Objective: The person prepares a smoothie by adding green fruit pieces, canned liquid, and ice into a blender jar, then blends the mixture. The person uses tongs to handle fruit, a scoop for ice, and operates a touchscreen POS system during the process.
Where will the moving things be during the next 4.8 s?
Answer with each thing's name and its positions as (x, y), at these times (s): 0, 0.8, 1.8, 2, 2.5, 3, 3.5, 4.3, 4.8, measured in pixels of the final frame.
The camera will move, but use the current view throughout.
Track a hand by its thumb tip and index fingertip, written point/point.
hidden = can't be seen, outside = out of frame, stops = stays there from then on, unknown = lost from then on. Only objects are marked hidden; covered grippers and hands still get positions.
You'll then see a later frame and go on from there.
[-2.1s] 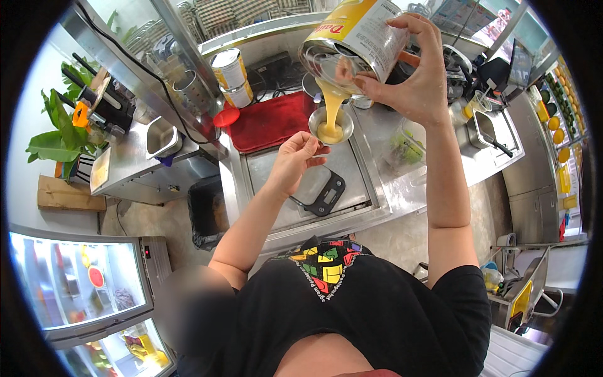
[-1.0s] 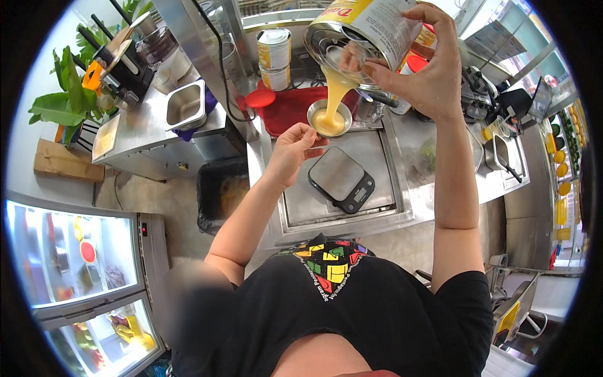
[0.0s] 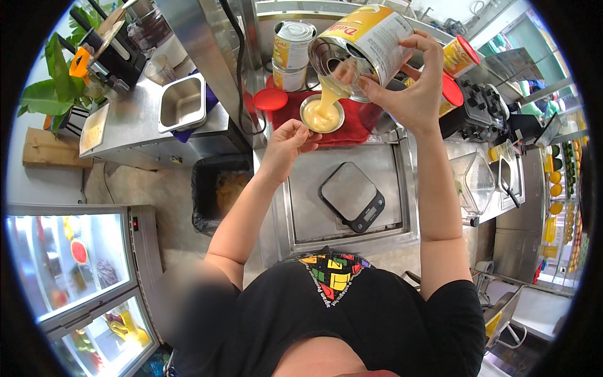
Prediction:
opened yellow and white condensed milk can: (361, 52) (348, 97) (327, 107) stops
small steel measuring cup: (322, 114) (306, 108) (320, 128) (333, 136) (396, 179) (446, 296) (430, 356) (406, 375) (388, 373)
purple-handled spatula: hidden (394, 117) (410, 103) (415, 99) hidden hidden hidden hidden hidden
left hand: (304, 124)/(307, 132) (290, 120)/(292, 126) (302, 137)/(303, 142) (314, 145)/(316, 150) (377, 182)/(383, 179) (442, 291)/(440, 291) (432, 352)/(432, 354) outside/(407, 375) (386, 376)/(385, 372)
right hand: (367, 77)/(403, 40) (359, 95)/(370, 104) (392, 115)/(393, 110) (428, 113)/(425, 106) (445, 268)/(460, 273) outside outside outside/(318, 376) outside

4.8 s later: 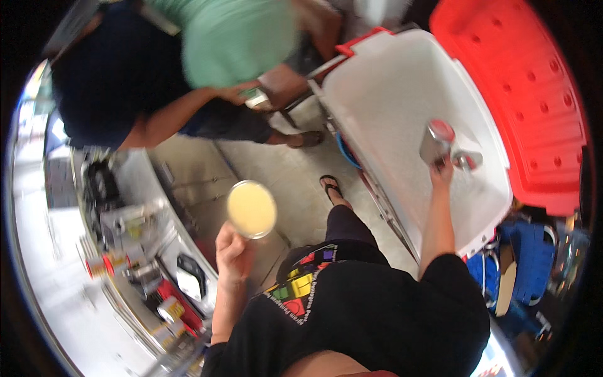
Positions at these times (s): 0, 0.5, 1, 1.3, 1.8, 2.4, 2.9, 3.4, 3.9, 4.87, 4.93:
small steel measuring cup: (252, 209) (229, 307) (219, 344) (218, 347) (201, 329) (228, 311) (259, 293) (285, 277) (228, 283) (156, 303) (157, 302)
metal ice scoop: (464, 160) (421, 298) (181, 293) (169, 269) (176, 257) (343, 303) (504, 270) (493, 226) hidden hidden hidden
large steel mug: (436, 142) (406, 247) (192, 263) (168, 227) (204, 221) (355, 257) (461, 224) (438, 223) hidden hidden hidden
left hand: (238, 238)/(242, 229) (229, 320)/(234, 319) (226, 354)/(228, 352) (226, 357)/(227, 354) (207, 343)/(206, 339) (225, 325)/(227, 321) (250, 312)/(253, 307) (272, 302)/(275, 291) (230, 300)/(234, 299) (165, 312)/(167, 312) (165, 312)/(167, 311)
right hand: (444, 154)/(443, 148) (431, 236)/(428, 229) (199, 257)/(197, 255) (178, 238)/(177, 239) (208, 240)/(200, 237) (366, 261)/(370, 258) (480, 220)/(480, 215) (462, 208)/(471, 207) (309, 229)/(303, 211) (140, 270)/(138, 264) (141, 266)/(139, 260)

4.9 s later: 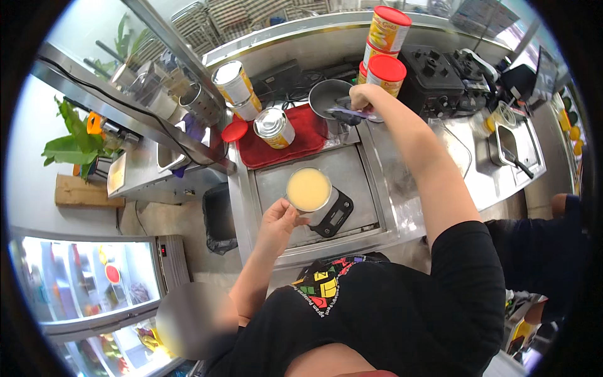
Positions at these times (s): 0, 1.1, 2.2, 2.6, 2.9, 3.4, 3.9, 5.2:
small steel measuring cup: (309, 189) (352, 155) (438, 150) (437, 149) (449, 135) (453, 137) (435, 138) (430, 132)
purple-handled spatula: (351, 112) (372, 100) (463, 154) (451, 149) (445, 135) (428, 150) (466, 173) (493, 190)
left hand: (291, 207)/(293, 211) (330, 165)/(330, 170) (429, 146)/(424, 149) (426, 151)/(420, 148) (437, 151)/(434, 149) (437, 152)/(437, 149) (420, 149)/(417, 146) (416, 144)/(412, 143)
right hand: (353, 110)/(361, 107) (400, 103)/(397, 100) (501, 175)/(495, 165) (491, 172)/(485, 159) (486, 164)/(481, 147) (469, 168)/(462, 157) (505, 194)/(499, 183) (526, 204)/(519, 196)

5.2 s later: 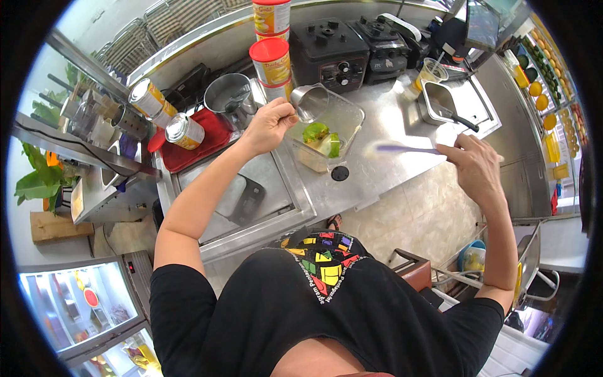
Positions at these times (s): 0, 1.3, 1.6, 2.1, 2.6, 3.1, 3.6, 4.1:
opened yellow and white condensed milk can: (185, 132) (188, 129) (183, 129) (166, 147) (172, 152) (181, 157) (170, 142) (108, 163)
small steel measuring cup: (309, 102) (176, 194) (173, 182) (159, 170) (168, 184) (174, 178) (161, 176) (172, 171)
purple-handled spatula: (415, 150) (262, 89) stops
left hand: (295, 118)/(290, 118) (177, 207)/(181, 207) (175, 193)/(179, 194) (164, 179)/(168, 184) (169, 194)/(175, 198) (178, 189)/(182, 195) (160, 189)/(165, 195) (170, 185)/(174, 189)
right hand: (456, 157)/(443, 150) (195, 119)/(216, 124) (192, 123)/(207, 115) (189, 135)/(194, 133) (199, 132)/(204, 132) (208, 140)/(212, 141) (197, 134)/(204, 117) (156, 161)/(136, 122)

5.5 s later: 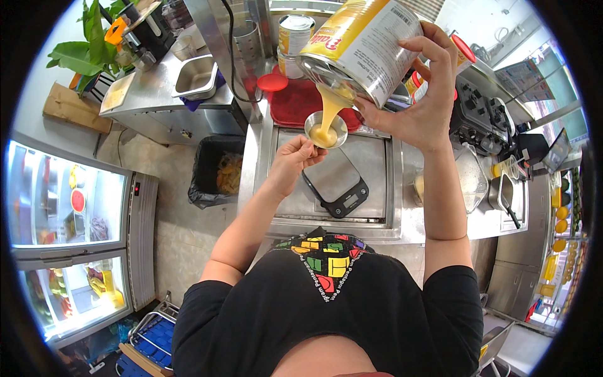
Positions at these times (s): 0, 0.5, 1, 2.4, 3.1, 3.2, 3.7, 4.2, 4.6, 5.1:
opened yellow and white condensed milk can: (361, 52) (362, 39) (359, 32) (344, 70) (348, 82) (346, 83) (341, 85) (320, 89) (320, 94) (320, 94)
small steel measuring cup: (325, 130) (326, 123) (324, 120) (315, 110) (326, 103) (324, 105) (312, 105) (320, 112) (321, 120) (352, 133)
purple-handled spatula: (409, 105) (409, 105) (409, 105) (409, 105) (409, 105) (409, 105) (409, 105) (409, 105) (395, 101) (422, 91)
left hand: (310, 142)/(311, 150) (310, 136)/(313, 144) (308, 132)/(309, 141) (296, 119)/(295, 131) (305, 111)/(302, 120) (304, 111)/(301, 120) (291, 108)/(287, 118) (298, 116)/(294, 124) (300, 125)/(296, 133) (327, 135)/(323, 147)
right hand: (362, 96)/(404, 39) (363, 86)/(401, 26) (357, 82)/(405, 26) (357, 72)/(373, 67) (363, 86)/(362, 91) (362, 88)/(361, 91) (359, 82)/(355, 87) (331, 90)/(332, 94) (404, 99)/(405, 96) (441, 105)/(443, 105)

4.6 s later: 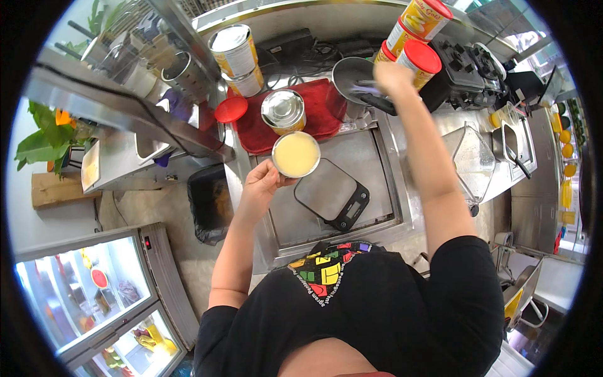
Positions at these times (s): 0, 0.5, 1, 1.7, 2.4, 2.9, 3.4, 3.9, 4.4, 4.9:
small steel measuring cup: (296, 155) (334, 167) (433, 167) (469, 152) (478, 156) (497, 153) (486, 141) (466, 140) stops
purple-handled spatula: (373, 91) (407, 82) (475, 112) (517, 195) (526, 192) (494, 164) (493, 176) (525, 212) (514, 210) (504, 202)
left hand: (275, 169)/(273, 178) (306, 181)/(306, 193) (411, 173)/(406, 185) (463, 155)/(457, 152) (469, 165)/(466, 160) (485, 167)/(485, 165) (475, 150)/(473, 149) (453, 150)/(448, 149) stops
right hand: (383, 84)/(383, 79) (429, 87)/(430, 85) (466, 124)/(461, 114) (511, 207)/(510, 195) (510, 194)/(513, 180) (488, 171)/(487, 161) (497, 182)/(494, 173) (531, 230)/(531, 218) (523, 225)/(518, 220) (510, 215)/(506, 203)

